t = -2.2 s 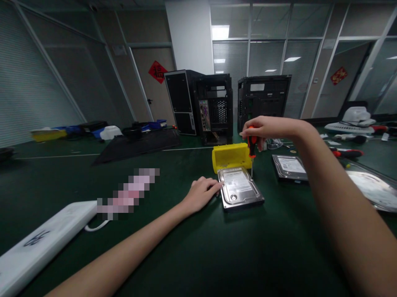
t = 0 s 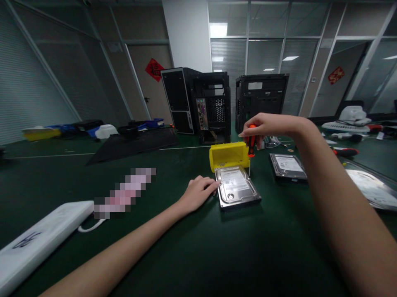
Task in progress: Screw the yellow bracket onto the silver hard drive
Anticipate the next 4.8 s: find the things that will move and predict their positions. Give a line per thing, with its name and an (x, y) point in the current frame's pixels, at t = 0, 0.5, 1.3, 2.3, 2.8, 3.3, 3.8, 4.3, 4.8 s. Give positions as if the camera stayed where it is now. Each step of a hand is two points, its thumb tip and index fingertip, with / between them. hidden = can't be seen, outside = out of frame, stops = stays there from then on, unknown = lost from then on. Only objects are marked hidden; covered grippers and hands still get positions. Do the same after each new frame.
right hand: (243, 140)/(246, 143) (242, 139)/(249, 141) (241, 138)/(247, 140) (239, 137)/(244, 140) (238, 137)/(242, 138) (242, 137)/(242, 139) (243, 139)/(237, 137) (242, 137)/(237, 137) (245, 138)/(241, 136)

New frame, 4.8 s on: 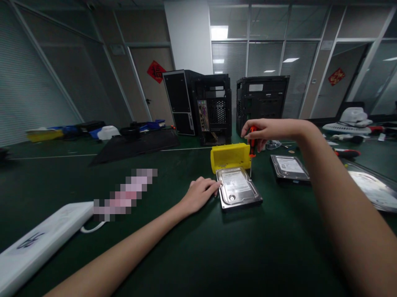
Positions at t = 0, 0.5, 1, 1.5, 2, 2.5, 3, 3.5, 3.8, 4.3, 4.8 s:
right hand: (246, 139)/(243, 137) (246, 139)/(248, 141) (246, 137)/(245, 138) (242, 139)/(244, 142) (242, 139)/(249, 143) (247, 138)/(242, 141) (244, 142)/(249, 146) (246, 133)/(247, 142) (246, 134)/(246, 141) (242, 136)/(248, 144) (244, 143)/(245, 144)

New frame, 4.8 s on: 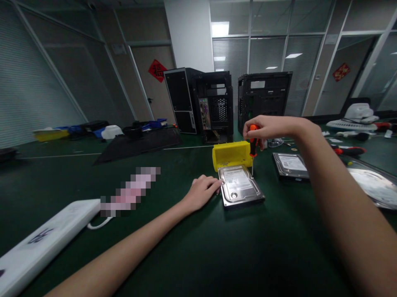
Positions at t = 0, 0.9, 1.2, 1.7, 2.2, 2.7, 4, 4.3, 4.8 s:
left hand: (223, 181)/(219, 194) (222, 181)/(218, 195) (222, 181)/(218, 195) (220, 182)/(220, 192) (219, 197)/(219, 196) (219, 197)/(219, 196) (219, 191)/(218, 191) (221, 184)/(220, 183) (223, 183)/(220, 169)
right hand: (245, 141)/(247, 142) (242, 129)/(244, 139) (241, 132)/(248, 143) (246, 138)/(252, 142) (248, 138)/(251, 145) (246, 141)/(250, 148) (249, 140)/(250, 145) (252, 138)/(254, 144) (254, 138)/(253, 143)

